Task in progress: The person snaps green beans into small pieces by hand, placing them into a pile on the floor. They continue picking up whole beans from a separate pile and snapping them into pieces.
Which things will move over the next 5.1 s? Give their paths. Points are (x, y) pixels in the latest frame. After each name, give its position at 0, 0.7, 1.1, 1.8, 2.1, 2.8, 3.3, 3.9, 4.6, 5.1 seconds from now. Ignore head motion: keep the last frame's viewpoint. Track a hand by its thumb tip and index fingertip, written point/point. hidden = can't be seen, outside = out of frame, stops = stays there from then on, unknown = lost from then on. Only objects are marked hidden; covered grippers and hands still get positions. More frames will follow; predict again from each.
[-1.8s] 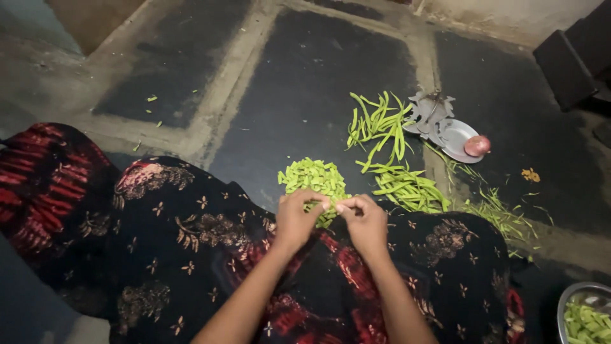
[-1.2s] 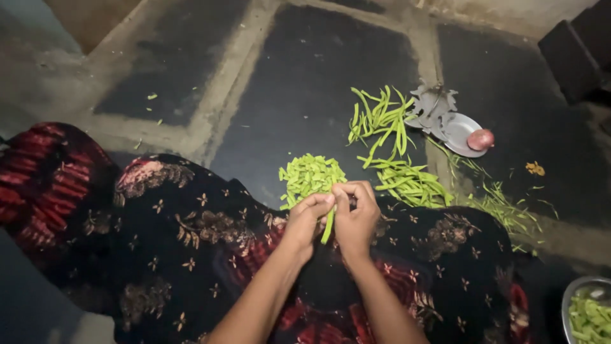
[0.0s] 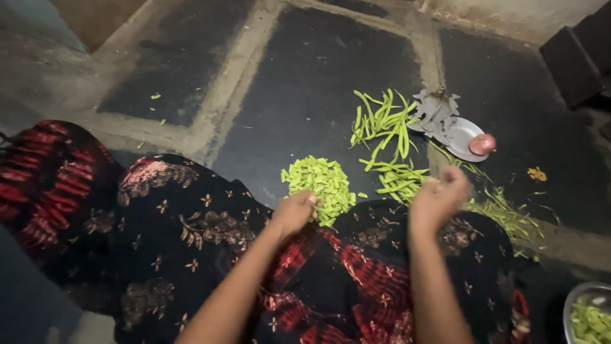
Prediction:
left hand: (313, 200)/(319, 206) (319, 209)/(317, 209) (326, 206)/(327, 216) (317, 203)/(325, 207) (322, 211)/(323, 212) (325, 198)/(326, 209) (322, 202)/(327, 210) (318, 204)/(326, 201) (316, 199)/(318, 202) (315, 192)/(322, 207)
right hand: (431, 180)/(446, 167) (329, 210)/(331, 200) (331, 209)/(329, 206) (347, 198)/(343, 189) (331, 212)/(325, 203) (331, 203)/(330, 202) (349, 199)/(346, 187) (334, 208)/(336, 203) (319, 211)/(322, 210) (393, 188)/(393, 179)

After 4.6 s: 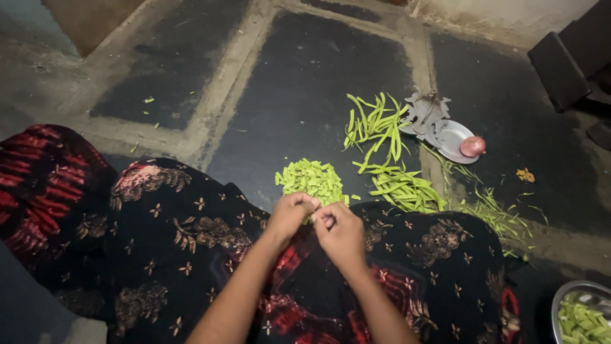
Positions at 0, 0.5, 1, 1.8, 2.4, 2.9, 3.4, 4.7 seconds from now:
green bean: (314, 212) (318, 208) (328, 215) (331, 205) (324, 203) (327, 205) (330, 209) hidden
left hand: (315, 203)/(318, 206) (314, 196)/(321, 211) (330, 214)/(326, 225) (329, 198)/(330, 215) (324, 199)/(326, 218) (324, 199)/(325, 221) (327, 207)/(325, 228) (315, 191)/(315, 181)
right hand: (319, 215)/(321, 214) (392, 192)/(391, 183) (334, 219)/(334, 210) (339, 205)/(334, 207) (349, 203)/(350, 193) (332, 207)/(334, 205) (330, 212)/(337, 216) (409, 205)/(404, 191)

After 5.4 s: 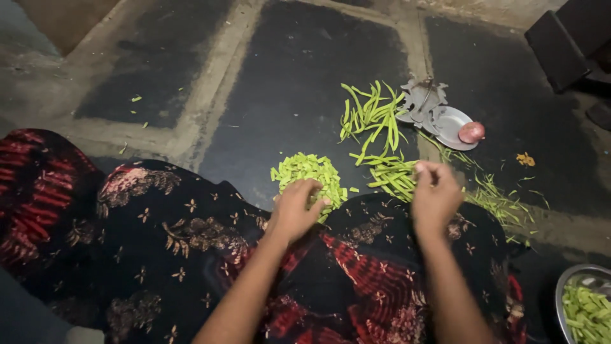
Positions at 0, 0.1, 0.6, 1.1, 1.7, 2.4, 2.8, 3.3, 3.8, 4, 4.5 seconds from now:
green bean: (416, 174) (363, 183) (340, 203) (337, 208) (323, 206) (321, 205) (316, 201) (319, 209) (328, 225) (324, 214) (314, 186)
left hand: (328, 201)/(318, 187) (342, 213)/(327, 185) (341, 219)/(340, 189) (333, 208)/(334, 199) (324, 204)/(323, 201) (321, 205)/(320, 202) (315, 193)/(317, 191) (318, 204)/(318, 200) (320, 235)/(321, 230) (328, 226)/(326, 224) (317, 183)/(318, 183)
right hand: (422, 168)/(422, 167) (394, 178)/(391, 180) (362, 198)/(357, 199) (347, 206)/(343, 206) (337, 207)/(328, 206) (332, 207)/(332, 200) (320, 199)/(322, 198) (327, 215)/(327, 208) (338, 240)/(329, 234) (354, 202)/(349, 197) (470, 177)/(472, 177)

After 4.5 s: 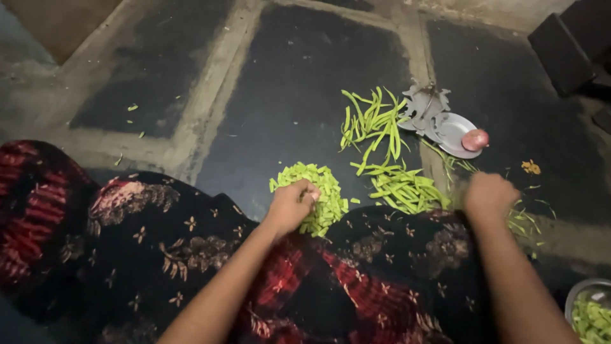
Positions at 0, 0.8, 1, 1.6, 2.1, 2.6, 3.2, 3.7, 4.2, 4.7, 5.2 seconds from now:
green bean: (310, 198) (323, 218) (325, 219) (324, 215) (315, 213) (319, 210) (299, 210) (304, 207) (316, 214) (326, 207) (318, 211)
left hand: (314, 195)/(315, 194) (323, 207)/(320, 212) (323, 208)/(325, 216) (322, 204)/(323, 221) (317, 204)/(318, 223) (316, 205)/(318, 227) (298, 197)/(305, 215) (298, 192)/(315, 205) (314, 205)/(313, 225) (318, 204)/(320, 222) (318, 207)/(319, 224)
right hand: (473, 186)/(475, 185) (329, 207)/(326, 199) (333, 210)/(330, 204) (334, 211)/(331, 210) (358, 201)/(354, 197) (327, 214)/(326, 203) (297, 238)/(302, 236) (429, 193)/(438, 170) (322, 224)/(320, 217) (328, 212)/(324, 214) (353, 203)/(349, 194)

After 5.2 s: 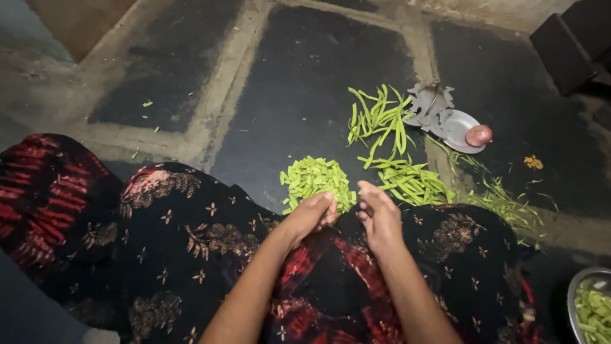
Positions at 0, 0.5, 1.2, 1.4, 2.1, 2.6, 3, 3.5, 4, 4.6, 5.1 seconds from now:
green bean: (331, 199) (332, 196) (322, 189) (317, 186) (334, 204) (338, 205) (335, 192) (336, 197) (337, 191) hidden hidden
left hand: (331, 195)/(333, 211) (329, 191)/(328, 210) (322, 183)/(321, 210) (316, 177)/(321, 207) (332, 198)/(330, 217) (338, 201)/(336, 216) (330, 184)/(332, 202) (336, 192)/(338, 210) (332, 184)/(336, 206) (324, 170)/(322, 188) (327, 181)/(317, 175)
right hand: (364, 192)/(360, 184) (338, 197)/(340, 192) (381, 184)/(379, 184) (487, 183)/(507, 174) (340, 209)/(340, 202) (343, 211)/(344, 203) (340, 192)/(338, 192) (358, 182)/(355, 179) (344, 191)/(346, 187) (364, 185)/(363, 184) (440, 185)/(443, 174)

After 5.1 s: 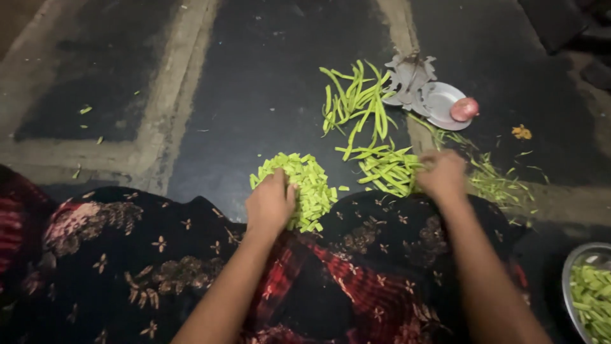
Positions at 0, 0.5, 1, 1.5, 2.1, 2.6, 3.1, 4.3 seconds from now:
green bean: hidden hidden (320, 197) (290, 227) (285, 233) (280, 231) (295, 209) (312, 211)
left hand: (295, 184)/(283, 179) (296, 181)/(288, 182) (310, 195)/(308, 198) (307, 204)/(312, 210) (300, 207)/(308, 211) (295, 202)/(300, 208) (295, 198)/(306, 210) (309, 206)/(310, 225)
right hand: (420, 172)/(423, 160) (393, 159)/(395, 157) (337, 184)/(335, 185) (318, 201)/(311, 198) (313, 213)/(310, 209) (307, 211)/(305, 207) (408, 171)/(407, 168) (321, 214)/(320, 210)

